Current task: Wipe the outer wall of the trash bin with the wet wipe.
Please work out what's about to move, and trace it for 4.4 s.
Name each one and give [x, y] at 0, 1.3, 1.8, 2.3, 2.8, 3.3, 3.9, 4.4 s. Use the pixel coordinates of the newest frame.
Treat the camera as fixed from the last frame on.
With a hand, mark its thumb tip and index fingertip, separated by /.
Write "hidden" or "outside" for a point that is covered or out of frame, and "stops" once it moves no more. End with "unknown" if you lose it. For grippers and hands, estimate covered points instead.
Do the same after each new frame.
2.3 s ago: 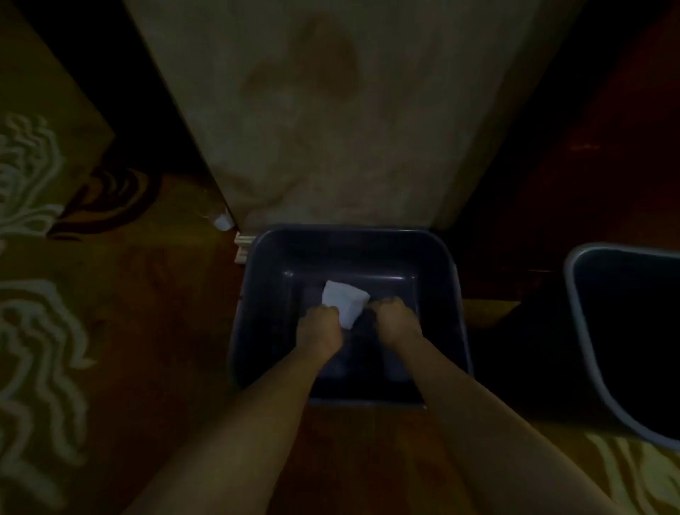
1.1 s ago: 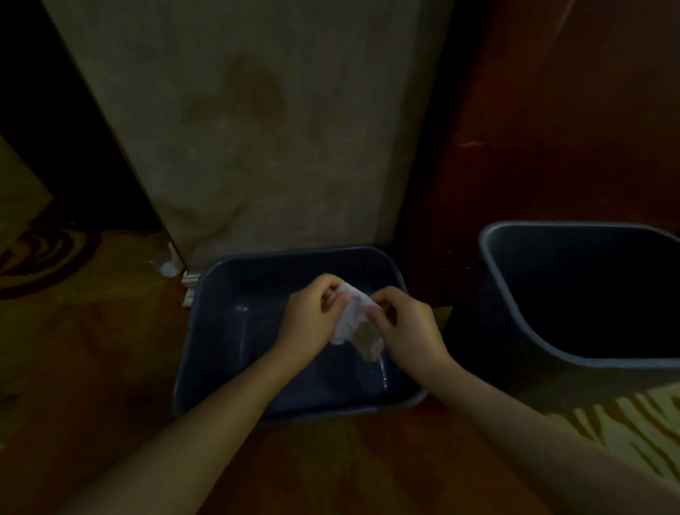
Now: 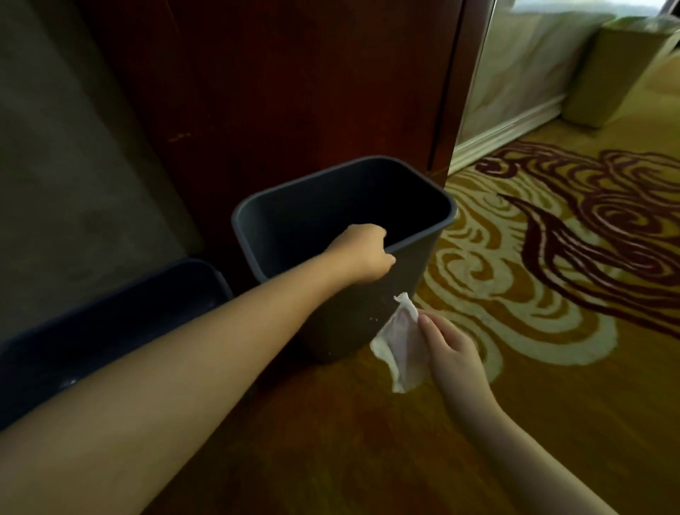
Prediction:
white wet wipe: [401, 345] [426, 272] [478, 312] [346, 291] [487, 343] [441, 269] [348, 306] [482, 345]
gray plastic trash bin: [340, 255] [374, 298] [368, 306] [373, 312] [365, 314] [362, 310] [376, 306] [381, 291]
left hand: [394, 254]/[385, 228] [344, 229]/[358, 235] [327, 221]/[346, 236] [319, 226]/[339, 238] [313, 253]/[331, 240] [323, 250]/[341, 236] [330, 243]/[345, 233] [345, 234]/[360, 216]
right hand: [419, 312]/[406, 304] [412, 279]/[424, 253] [486, 310]/[482, 300] [331, 328]/[333, 278] [496, 348]/[496, 332] [441, 277]/[437, 257] [345, 336]/[342, 297] [495, 343]/[492, 325]

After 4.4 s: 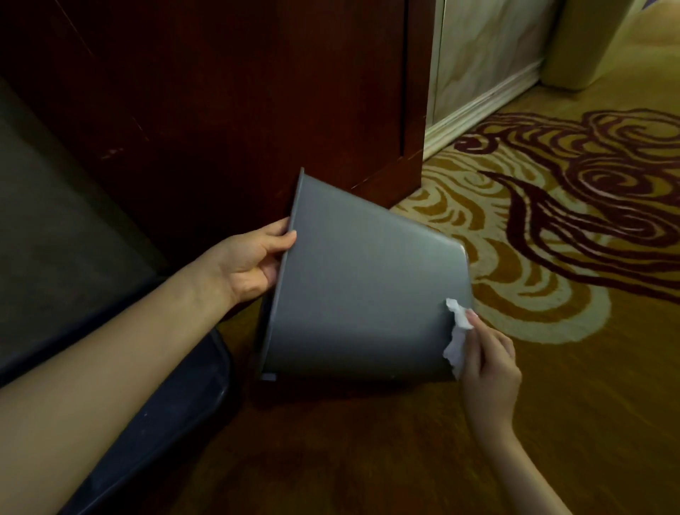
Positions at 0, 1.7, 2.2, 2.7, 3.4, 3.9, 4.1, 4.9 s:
white wet wipe: [458, 336] [443, 252] [320, 229] [497, 247] [431, 260] [361, 201] [313, 276] [380, 297]
gray plastic trash bin: [363, 287] [363, 254] [395, 266] [386, 269] [389, 273] [397, 317] [398, 320] [390, 320]
left hand: [298, 236]/[313, 215] [311, 167]/[322, 168] [296, 269]/[309, 247] [297, 275]/[311, 254] [292, 227]/[311, 230] [293, 231]/[325, 254] [301, 261]/[325, 276] [305, 267]/[314, 273]
right hand: [470, 333]/[467, 314] [460, 238]/[444, 229] [325, 257]/[314, 218] [510, 255]/[510, 234] [437, 293]/[431, 257] [379, 228]/[369, 206] [323, 285]/[316, 265] [393, 314]/[379, 292]

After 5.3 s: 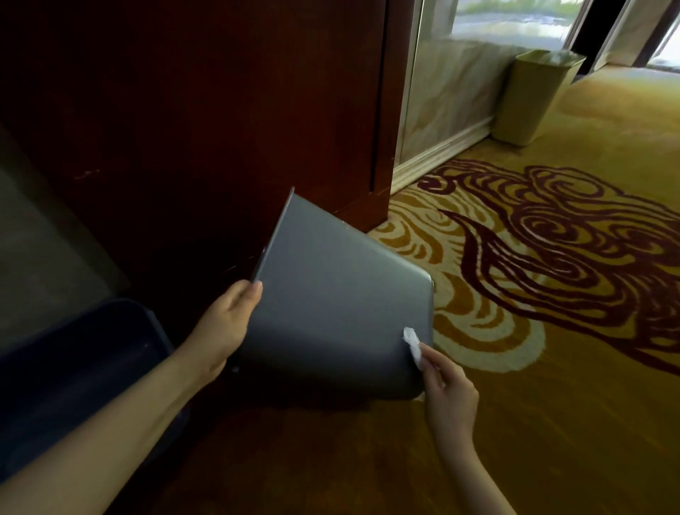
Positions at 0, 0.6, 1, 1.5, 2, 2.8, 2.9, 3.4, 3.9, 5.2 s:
white wet wipe: [413, 346] [322, 256] [408, 286] [325, 294] [393, 287] [335, 349] [340, 357] [262, 267] [372, 256] [331, 237]
gray plastic trash bin: [338, 303] [339, 306] [331, 309] [326, 311] [310, 340] [318, 336] [317, 325] [310, 316] [305, 326] [336, 300]
left hand: [257, 279]/[275, 288] [250, 291]/[270, 302] [246, 286]/[270, 295] [237, 286]/[259, 296] [223, 321]/[236, 345] [250, 233]/[255, 258] [247, 221]/[255, 244] [226, 280]/[263, 283] [214, 270]/[241, 289] [244, 291]/[251, 272]
right hand: [423, 360]/[420, 342] [330, 274]/[326, 252] [418, 301]/[418, 283] [337, 317]/[328, 290] [405, 307]/[401, 285] [356, 353]/[328, 323] [360, 372]/[338, 345] [279, 286]/[270, 253] [379, 284]/[379, 256] [348, 259]/[342, 237]

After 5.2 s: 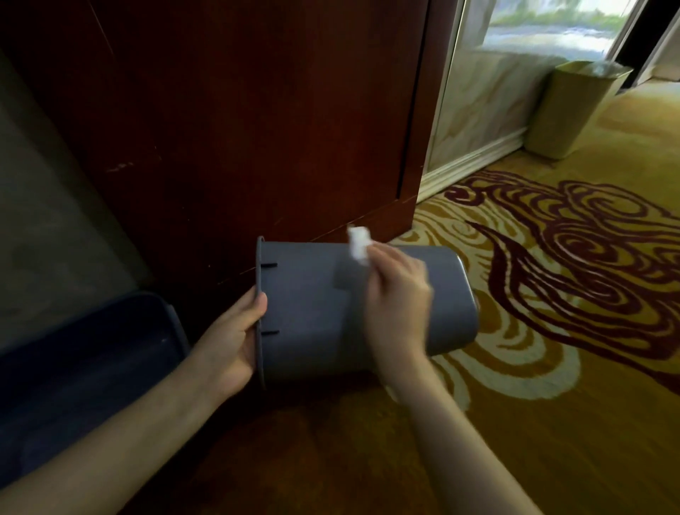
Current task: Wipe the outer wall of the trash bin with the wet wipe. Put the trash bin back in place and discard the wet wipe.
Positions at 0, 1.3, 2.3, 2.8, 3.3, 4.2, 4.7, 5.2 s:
white wet wipe: [359, 243] [416, 287] [404, 264] [377, 245] [386, 228] [243, 301] [234, 308] [234, 308]
gray plastic trash bin: [359, 310] [366, 320] [281, 310] [260, 320] [282, 289] [287, 285] [283, 267] [244, 222]
left hand: [265, 294]/[273, 275] [294, 330]/[289, 293] [165, 288]/[192, 303] [153, 281]/[115, 251] [163, 279]/[148, 234] [249, 276]/[250, 268] [164, 274]/[149, 232] [117, 224]/[104, 230]
right hand: [376, 267]/[371, 244] [432, 315]/[426, 289] [391, 272]/[405, 236] [360, 252]/[372, 259] [376, 236]/[384, 244] [293, 267]/[279, 255] [367, 213]/[371, 230] [329, 191]/[340, 179]

